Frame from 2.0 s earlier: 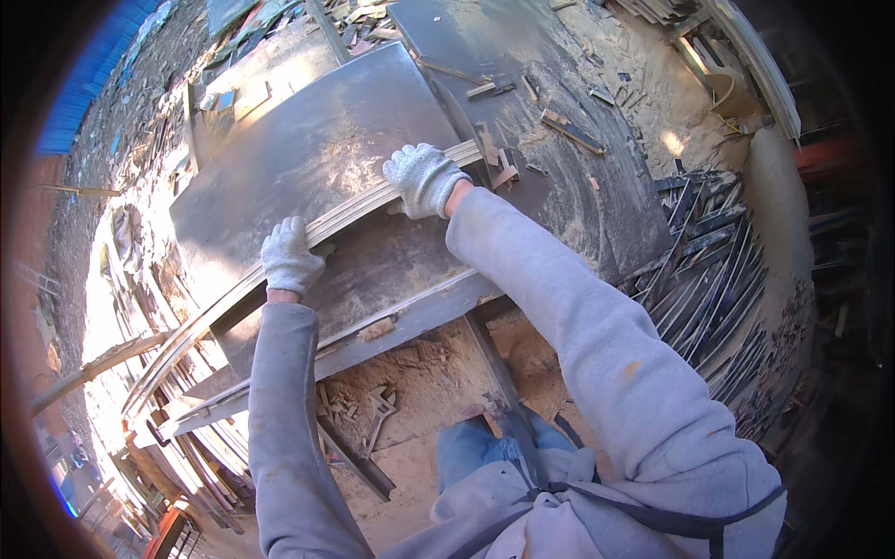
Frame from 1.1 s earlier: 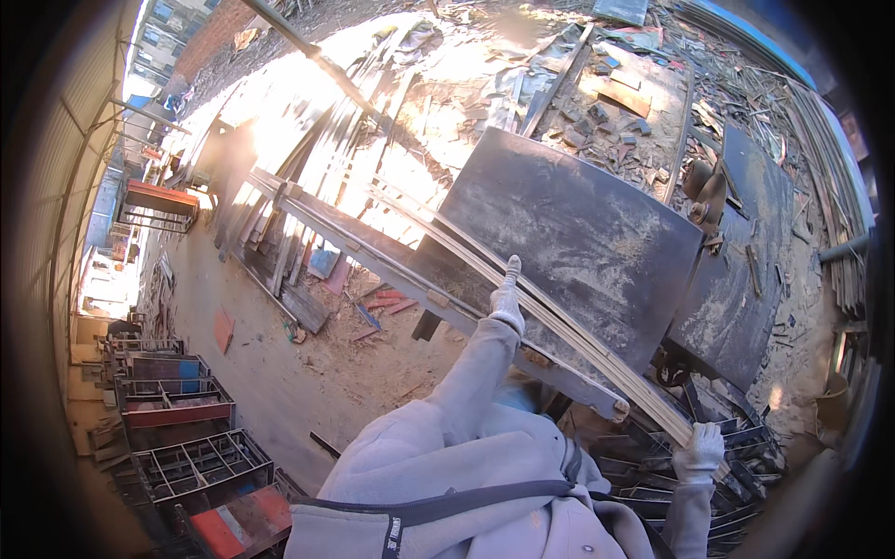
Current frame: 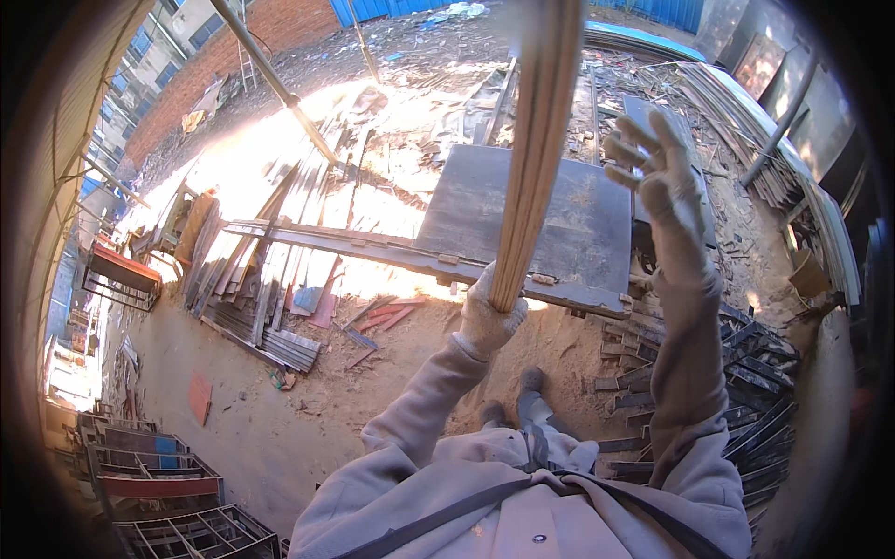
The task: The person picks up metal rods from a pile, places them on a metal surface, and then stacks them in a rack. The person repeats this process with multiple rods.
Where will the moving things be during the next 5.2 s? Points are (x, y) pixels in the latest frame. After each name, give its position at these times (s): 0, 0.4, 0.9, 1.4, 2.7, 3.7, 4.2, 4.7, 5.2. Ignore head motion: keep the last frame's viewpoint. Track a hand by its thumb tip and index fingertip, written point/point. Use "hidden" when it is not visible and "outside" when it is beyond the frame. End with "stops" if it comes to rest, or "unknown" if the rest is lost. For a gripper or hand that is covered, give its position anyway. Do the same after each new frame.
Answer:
bundle of black-faced plywood strips: (529, 196) (571, 334) (570, 263) (508, 268) (505, 272) (464, 284) (466, 281) (464, 278) (463, 287)
left hand: (524, 298)/(518, 275) (522, 355)/(538, 324) (558, 259)/(559, 238) (486, 247)/(488, 239) (442, 261)/(457, 243) (460, 265)/(457, 254) (467, 261)/(459, 250) (464, 258)/(454, 249) (460, 263)/(452, 254)
right hand: (660, 177)/(648, 113) (792, 249)/(776, 246) (759, 303)/(749, 308) (694, 294)/(682, 300) (614, 284)/(620, 315) (663, 359)/(661, 332) (670, 362)/(668, 335) (669, 354)/(666, 329) (672, 366)/(672, 338)

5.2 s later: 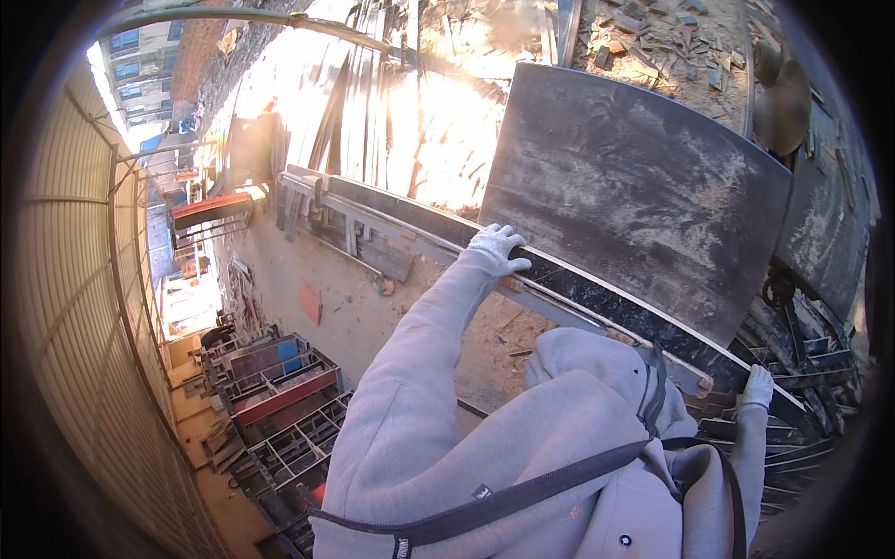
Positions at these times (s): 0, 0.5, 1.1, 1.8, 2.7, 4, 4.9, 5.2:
bundle of black-faced plywood strips: (538, 268) (535, 265) (531, 261) (533, 270) (633, 299) (656, 285) (578, 335) (554, 387)
short black plywood offcut stack: hidden hidden hidden hidden hidden hidden (680, 423) (720, 405)
dark metal sliding saw table with fence: (629, 207) (629, 207) (629, 207) (629, 207) (679, 217) (702, 243) (642, 338) (615, 405)
left hand: (527, 268)/(520, 244) (531, 266)/(518, 241) (524, 261)/(517, 238) (583, 308)/(584, 264) (636, 316)/(646, 288) (644, 290)/(648, 263) (608, 342)/(610, 317) (584, 390)/(590, 373)
right hand: (740, 393)/(754, 362) (754, 391)/(765, 369) (752, 399)/(762, 375) (739, 391)/(753, 361) (760, 388)/(769, 368) (787, 327)/(790, 318) (673, 451)/(676, 448) (710, 451)/(725, 448)

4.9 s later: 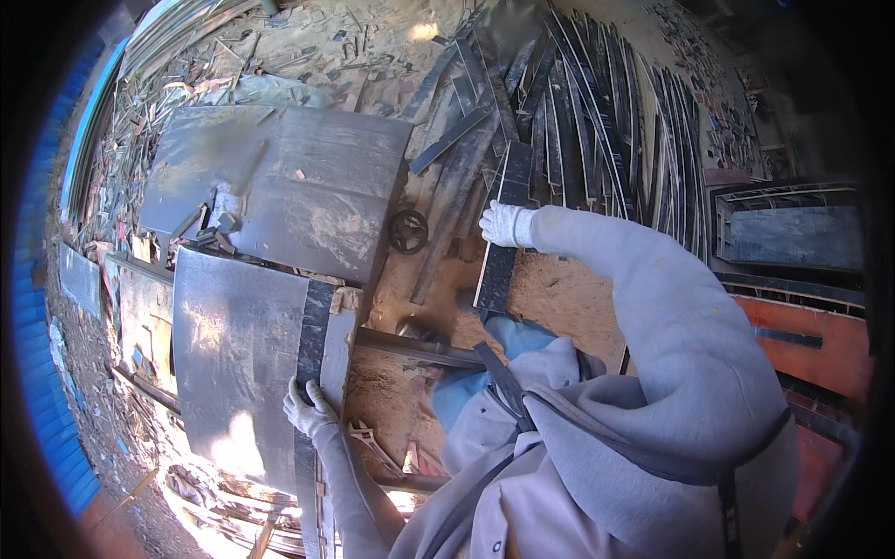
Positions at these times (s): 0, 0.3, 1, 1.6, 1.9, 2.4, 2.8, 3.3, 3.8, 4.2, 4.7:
bundle of black-faced plywood strips: (306, 412) (375, 433) (413, 454) (473, 436) (611, 410) (721, 412) (744, 406) (759, 363) (755, 342) (740, 361) (721, 363)
short black plywood offcut stack: (502, 231) (456, 189) (428, 179) stops
dark metal sliding saw table with fence: (249, 363) (320, 380) (400, 397) stops
left hand: (310, 382)/(292, 380) (389, 398)/(364, 393) (426, 445)/(385, 438) (467, 455)/(433, 461) (635, 432)/(606, 420) (746, 434)/(742, 405) (749, 403)/(756, 379) (726, 339)/(724, 323) (684, 314)/(672, 300) (701, 304)/(685, 296) (677, 303)/(668, 295)
right hand: (496, 237)/(494, 232) (468, 184)/(452, 165) (446, 294)/(471, 303) (647, 302)/(623, 308) (738, 394)/(724, 376) (806, 456)/(803, 446) (819, 437)/(817, 437) (791, 367)/(795, 368) (788, 346)/(783, 353) (771, 366)/(777, 363) (674, 297)/(685, 295)

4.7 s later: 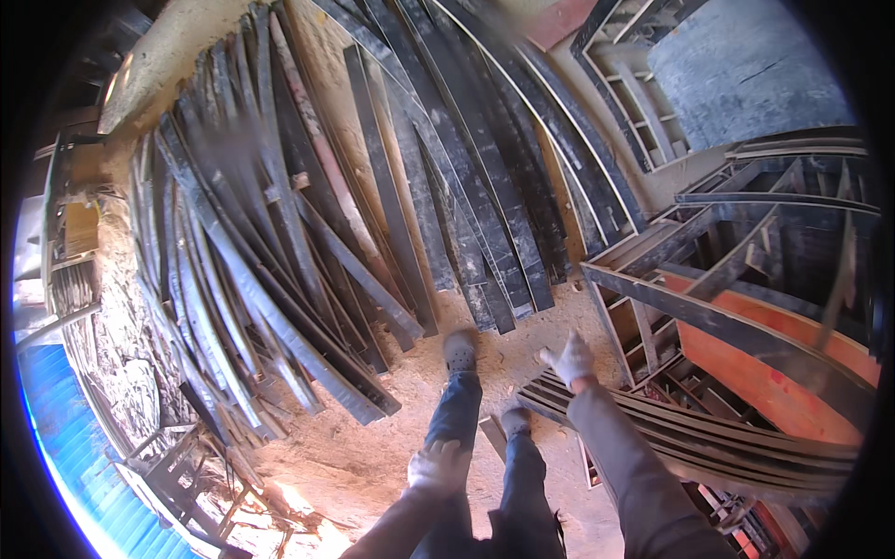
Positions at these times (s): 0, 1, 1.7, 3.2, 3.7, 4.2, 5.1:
bundle of black-faced plywood strips: (468, 147) (466, 157) (437, 126) outside outside outside outside
left hand: (469, 458)/(453, 444) (456, 452)/(440, 434) (453, 448)/(431, 430) outside outside outside outside
right hand: (541, 355)/(573, 325) (512, 299)/(535, 276) (499, 273)/(531, 251) outside outside outside outside

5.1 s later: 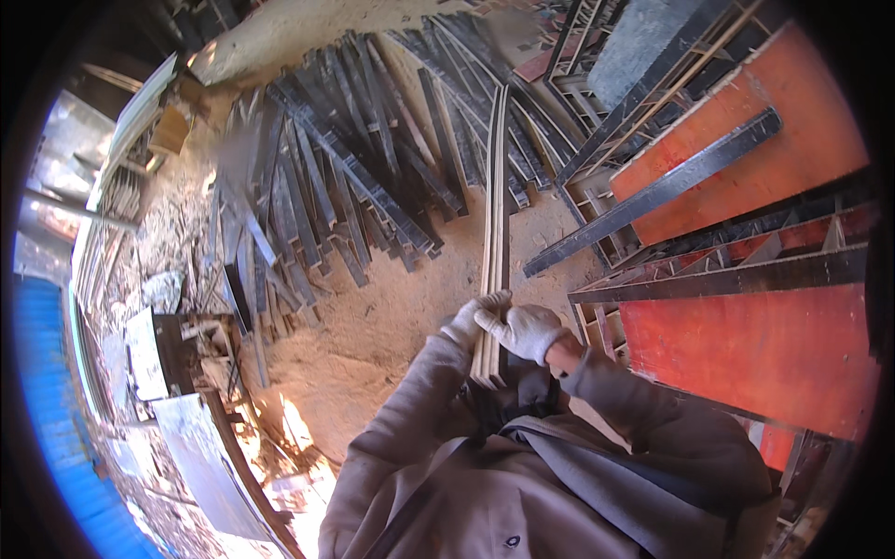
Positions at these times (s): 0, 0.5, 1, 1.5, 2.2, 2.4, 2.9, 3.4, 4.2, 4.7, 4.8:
bundle of black-faced plywood strips: (496, 217) (532, 278) (546, 371) (454, 345) (232, 465) (222, 481) (214, 490) (223, 484) (218, 479) stops
dark metal sliding saw table with fence: (207, 468) (207, 468) (207, 468) (207, 468) (207, 468) (207, 468) (207, 468) (207, 468) (184, 455) (163, 457) (160, 458)
left hand: (502, 296)/(511, 302) (557, 375)/(553, 383) (564, 378)/(557, 387) (496, 393)/(487, 390) (224, 452)/(232, 453) (217, 468)/(222, 464) (217, 490)/(243, 505) (237, 468)/(225, 470) (230, 462)/(217, 463) (224, 460)/(214, 464) (222, 459)/(212, 464)
right hand: (474, 325)/(512, 331) (513, 450)/(546, 417) (518, 550)/(544, 529) (554, 519)/(566, 504) (341, 385)/(318, 378) (235, 352)/(221, 353) (183, 386)/(179, 390) (205, 419)/(196, 422) (202, 423)/(199, 423) stops

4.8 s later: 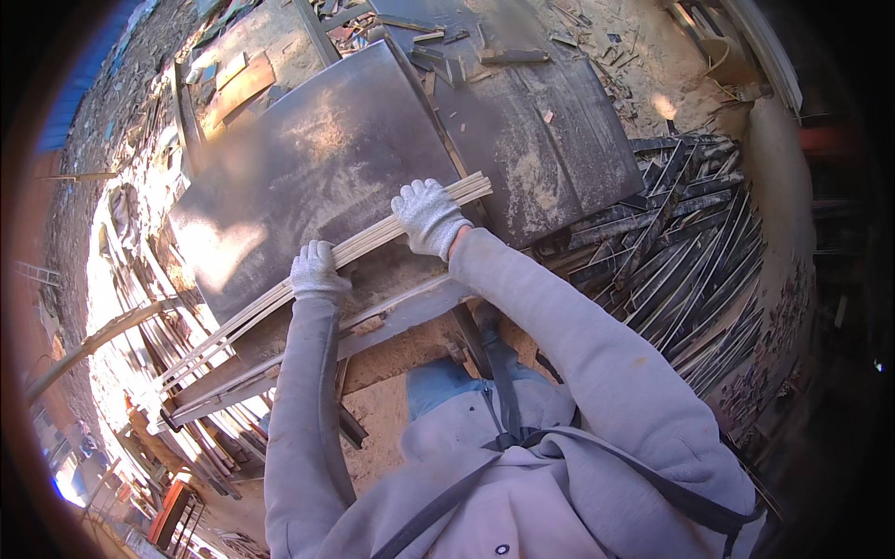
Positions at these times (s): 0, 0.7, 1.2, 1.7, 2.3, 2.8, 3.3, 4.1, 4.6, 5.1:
left hand: (351, 266)/(330, 248) (346, 256)/(327, 242) (346, 254)/(327, 242) (346, 246)/(324, 236) (347, 248)/(327, 236) (355, 258)/(334, 242) (355, 260)/(330, 245) (350, 253)/(327, 240) (343, 244)/(320, 233) (355, 255)/(331, 239)
right hand: (411, 226)/(404, 210) (409, 224)/(402, 208) (408, 221)/(403, 206) (403, 217)/(397, 198) (399, 222)/(398, 197) (487, 194)/(489, 182) (505, 180)/(506, 174) (408, 217)/(398, 200) (400, 214)/(391, 195) (415, 224)/(407, 201)

